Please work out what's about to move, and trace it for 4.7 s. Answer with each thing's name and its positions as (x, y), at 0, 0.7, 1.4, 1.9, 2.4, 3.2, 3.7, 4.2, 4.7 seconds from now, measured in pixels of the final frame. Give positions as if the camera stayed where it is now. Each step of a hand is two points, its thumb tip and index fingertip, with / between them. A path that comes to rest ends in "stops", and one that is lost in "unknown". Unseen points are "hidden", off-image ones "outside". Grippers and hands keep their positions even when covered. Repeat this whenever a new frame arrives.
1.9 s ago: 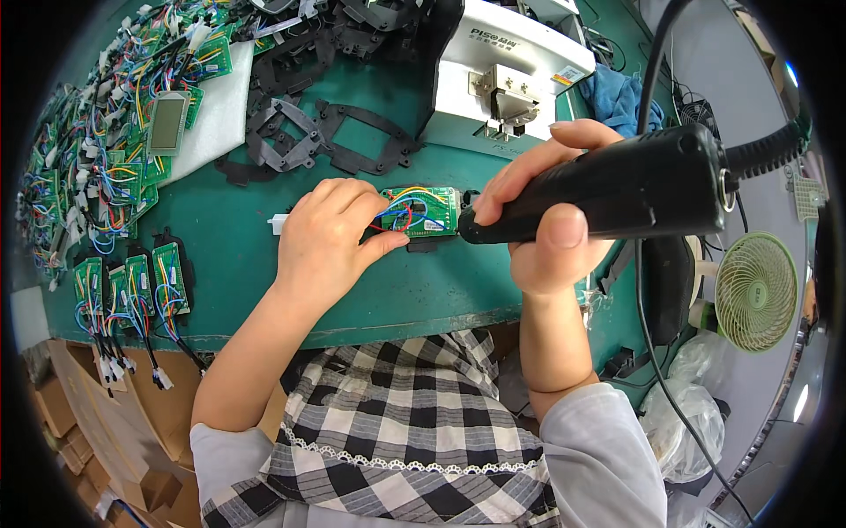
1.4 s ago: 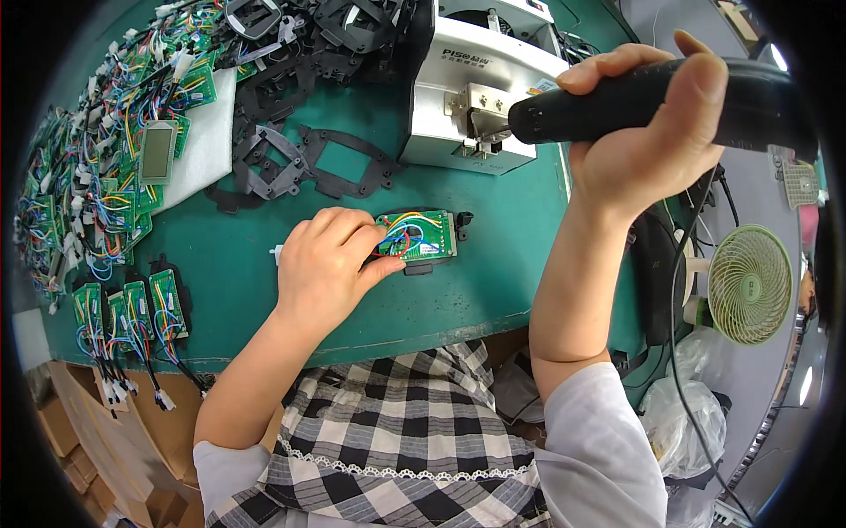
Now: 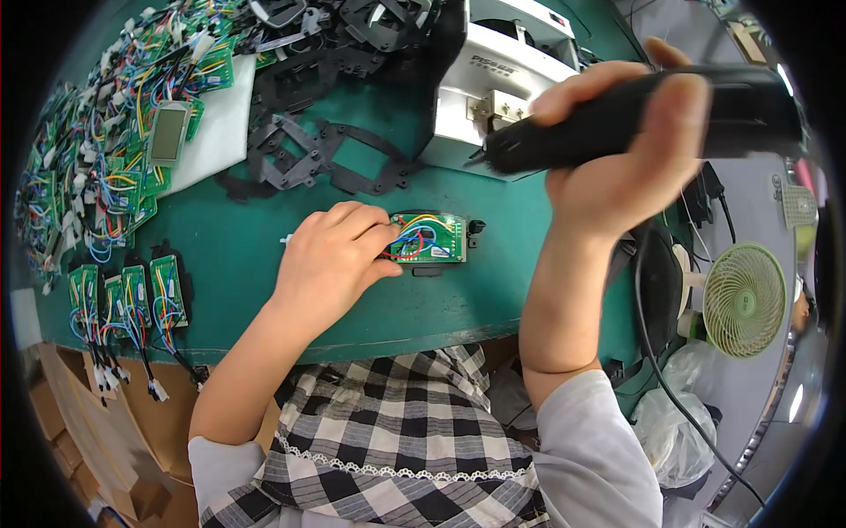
black electric screwdriver: (641, 119) (563, 175) (506, 195) (486, 215) (594, 194) (607, 185) (608, 189) (604, 183) (666, 125)
green circuit board with coloured wires: (423, 239) (420, 238) (415, 240) (404, 235) (335, 234) (109, 304) stops
black plastic bracket: (431, 244) (426, 246) (424, 250) (420, 255) (355, 227) hidden hidden hidden hidden
green circuit board with LCD and wires: (168, 133) (168, 133) (168, 133) (168, 133) (168, 133) (168, 133) (179, 121) (171, 129) (167, 96)
left hand: (393, 270)/(394, 236) (388, 246)/(388, 231) (387, 244)/(384, 232) (393, 245)/(386, 230) (335, 272)/(317, 222) (370, 226)/(377, 210) (187, 125)/(173, 96) (174, 151)/(160, 142) (136, 127)/(171, 103)
right hand: (694, 86)/(636, 39) (595, 179)/(544, 86) (467, 213)/(484, 117) (441, 268)/(440, 130) (688, 179)/(633, 118) (680, 176)/(640, 132) (678, 182)/(643, 140) (665, 173)/(630, 136) (719, 119)/(677, 64)

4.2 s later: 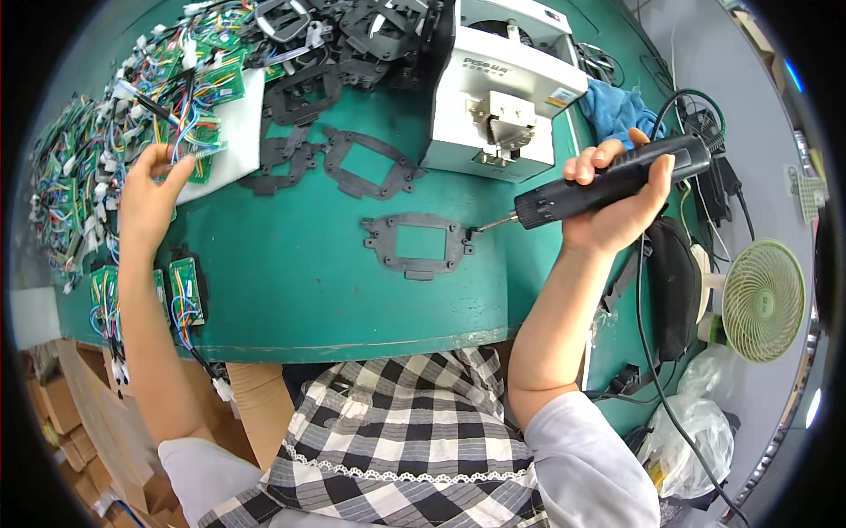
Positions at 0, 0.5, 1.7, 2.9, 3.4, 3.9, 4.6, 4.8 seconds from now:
black electric screwdriver: (611, 181) (662, 111) (625, 158) (575, 129) (689, 180) (665, 103) (585, 187) (585, 210)
green circuit board with LCD and wires: (185, 143) (176, 114) hidden (420, 244) (420, 244) (424, 238) stops
left hand: (189, 162)/(176, 154) (150, 142)/(183, 119) unknown
right hand: (672, 166)/(634, 130) (713, 96)/(669, 46) (672, 121)/(628, 85) (466, 169)/(508, 86) (710, 151)/(671, 95) (680, 64)/(659, 37) (564, 193)/(558, 124) (547, 226)/(553, 140)

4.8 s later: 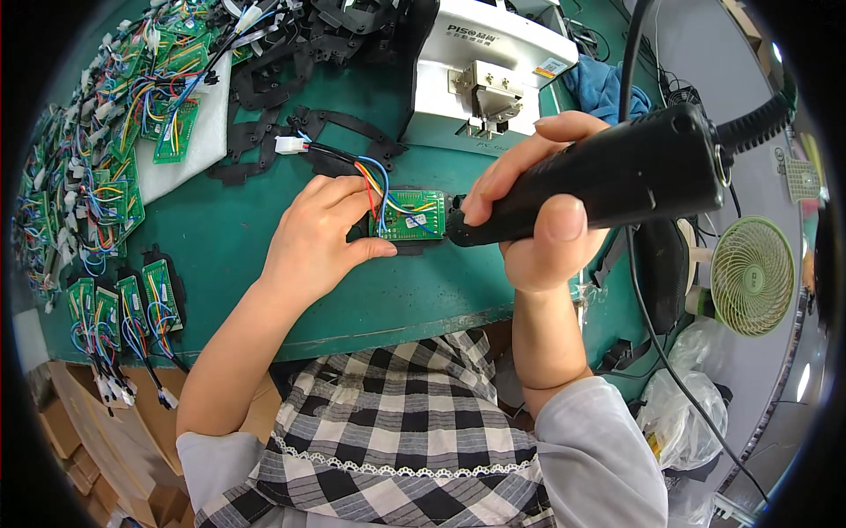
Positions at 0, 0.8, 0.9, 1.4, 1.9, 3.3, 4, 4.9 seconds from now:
black electric screwdriver: (588, 182) (654, 76) (651, 77) (573, 102) (450, 55) (588, 120) (437, 147) (559, 131)
black plastic bracket: (410, 222) (411, 221) (412, 222) (406, 222) (406, 226) (406, 222) (401, 242) hidden
left hand: (388, 255)/(369, 199) (378, 256)/(354, 221) (376, 251)/(355, 214) (386, 253)/(378, 179) (385, 246)/(375, 182) (383, 244)/(388, 178) (390, 241)/(393, 183) (110, 246)/(95, 240)
right hand: (553, 199)/(548, 109) (695, 26)/(650, 7) (691, 26)/(649, 7) (702, 102)/outside (348, 63)/(376, 21) (629, 77)/(553, 15) (342, 235)/(368, 96) (655, 104)/(585, 46)

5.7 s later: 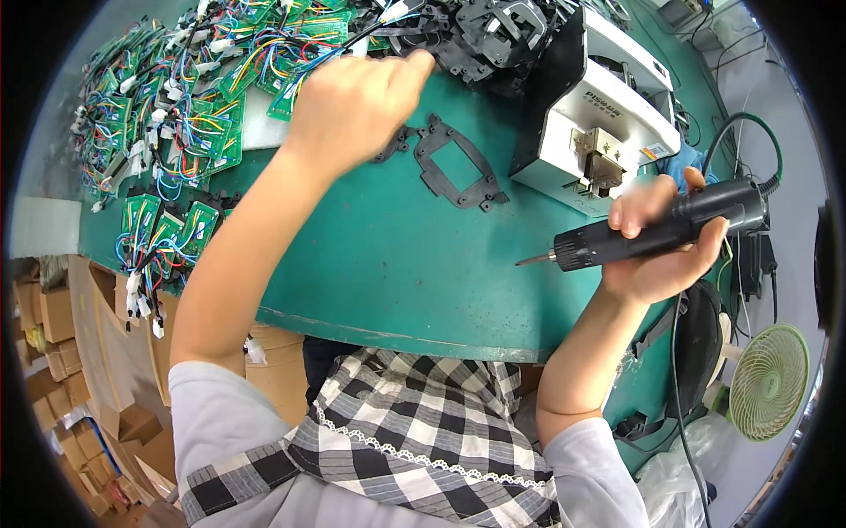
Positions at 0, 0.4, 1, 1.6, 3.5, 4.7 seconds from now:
black electric screwdriver: (657, 228) (672, 243) (674, 242) (735, 197) (738, 197) (754, 245)
black plastic bracket: (413, 79) (413, 79) (413, 79) (413, 79) (491, 266) (505, 265)
green circuit board with coloured wires: hidden hidden (467, 222) (475, 254) (485, 261) (503, 260)
left hand: (404, 88)/(413, 62) (330, 124)/(378, 91) (442, 238)/(472, 164) (452, 283)/(460, 235) (451, 290)/(468, 242) (585, 165)/(582, 146)
right hand: (727, 232)/(694, 163) (742, 270)/(721, 184) (742, 266)/(720, 184) (767, 191)/(749, 134) (783, 179)/(754, 133) unknown

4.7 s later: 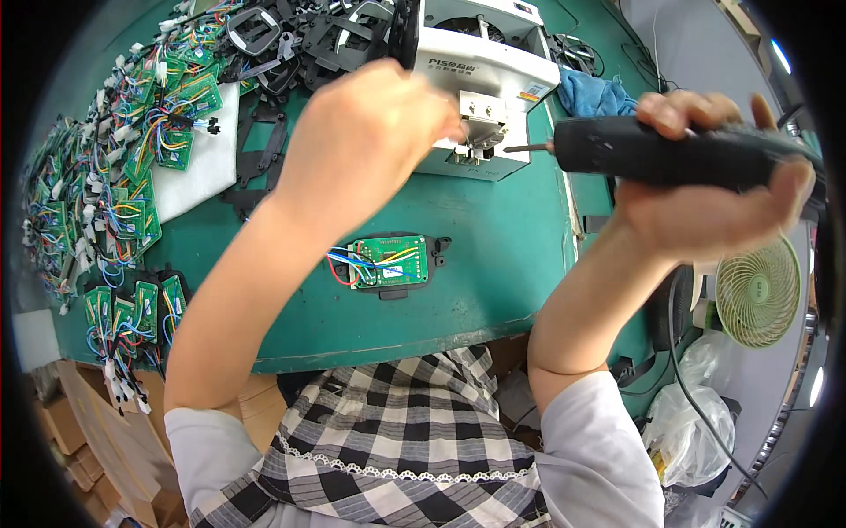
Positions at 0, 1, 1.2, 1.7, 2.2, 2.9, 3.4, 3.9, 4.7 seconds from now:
black electric screwdriver: (674, 152) (556, 223) (542, 233) (631, 173) (615, 94) (417, 118) (514, 122) (618, 96) (408, 219)
left hand: (448, 136)/(438, 119) (363, 293)/(346, 244) (364, 292)/(346, 243) (366, 291)/(354, 247) (370, 294)/(366, 256) (378, 288)/(376, 255) (377, 295)/(371, 258) (361, 274)/(366, 256) (367, 262)/(364, 255)
right hand: (802, 203)/(742, 81) (558, 227)/(539, 138) (518, 259)/(519, 153) (710, 165)/(649, 84) (640, 45)/(610, 17) (334, 149)/(368, 80) (516, 85)/(506, 28) (635, 46)/(608, 14) (339, 297)/(368, 146)

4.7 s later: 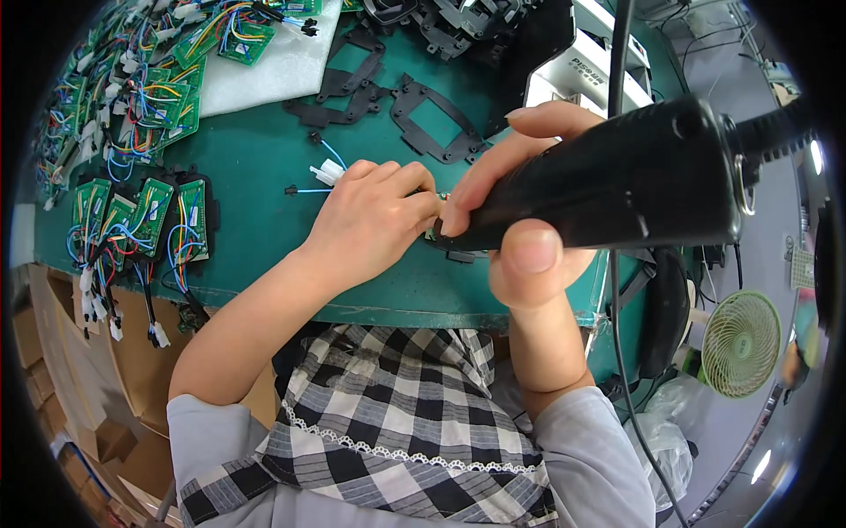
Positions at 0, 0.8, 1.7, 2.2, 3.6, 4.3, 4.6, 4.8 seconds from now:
black electric screwdriver: (595, 182) (633, 185) (621, 183) (631, 195) (618, 188) (618, 186) (650, 189) (723, 198)
black plastic bracket: (459, 238) (328, 148) hidden hidden hidden hidden hidden hidden
green circuit board with coloured wires: (449, 222) (322, 147) hidden hidden hidden hidden hidden hidden
black plastic bracket: hidden hidden (452, 31) (433, 178) (435, 205) stops
green circuit board with coloured wires: (245, 41) (245, 41) (245, 41) (245, 41) (245, 41) (243, 32) (270, 42) (270, 43)
left hand: (430, 220)/(430, 211) (321, 195)/(292, 132) (467, 36)/outside (434, 171)/(427, 145) outside (261, 64)/(256, 22) (254, 78)/(248, 48) (259, 74)/(246, 57)
right hand: (539, 229)/(535, 103) (700, 181)/(660, 130) (675, 178)/(641, 134) (687, 193)/(659, 146) (675, 181)/(642, 133) (674, 179)/(639, 129) (698, 188)/(667, 141) (770, 213)/(737, 152)

